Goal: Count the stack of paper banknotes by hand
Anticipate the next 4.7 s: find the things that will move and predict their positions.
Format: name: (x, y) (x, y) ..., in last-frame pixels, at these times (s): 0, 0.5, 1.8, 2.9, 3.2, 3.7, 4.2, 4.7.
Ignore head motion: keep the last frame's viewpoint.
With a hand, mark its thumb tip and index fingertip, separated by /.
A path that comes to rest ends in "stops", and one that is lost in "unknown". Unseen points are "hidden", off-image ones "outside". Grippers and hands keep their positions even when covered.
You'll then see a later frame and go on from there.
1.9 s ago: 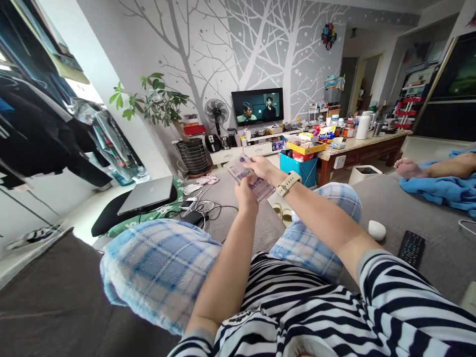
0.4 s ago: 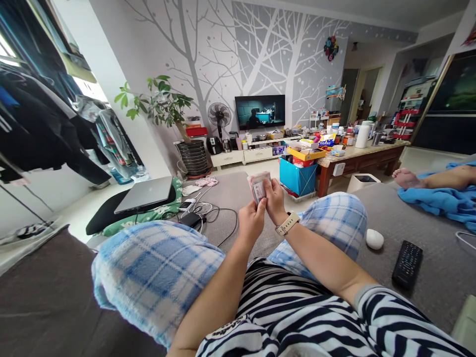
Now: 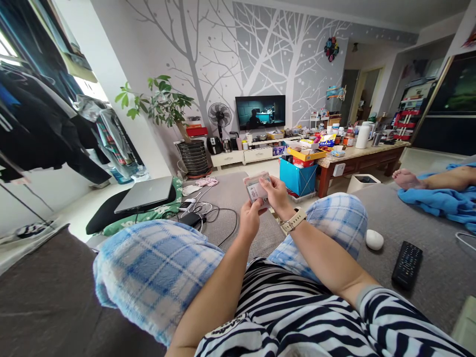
stack of paper banknotes: (257, 190) (253, 193) (249, 199) (249, 200) stops
left hand: (261, 198)/(264, 199) (251, 193)/(253, 193) (246, 199)/(250, 198) (249, 200)/(250, 197) (252, 201)/(251, 199) (242, 198)/(248, 193) stops
right hand: (261, 179)/(265, 188) (261, 175)/(253, 189) (256, 186)/(261, 192) (257, 183)/(263, 190) (257, 185)/(262, 192) stops

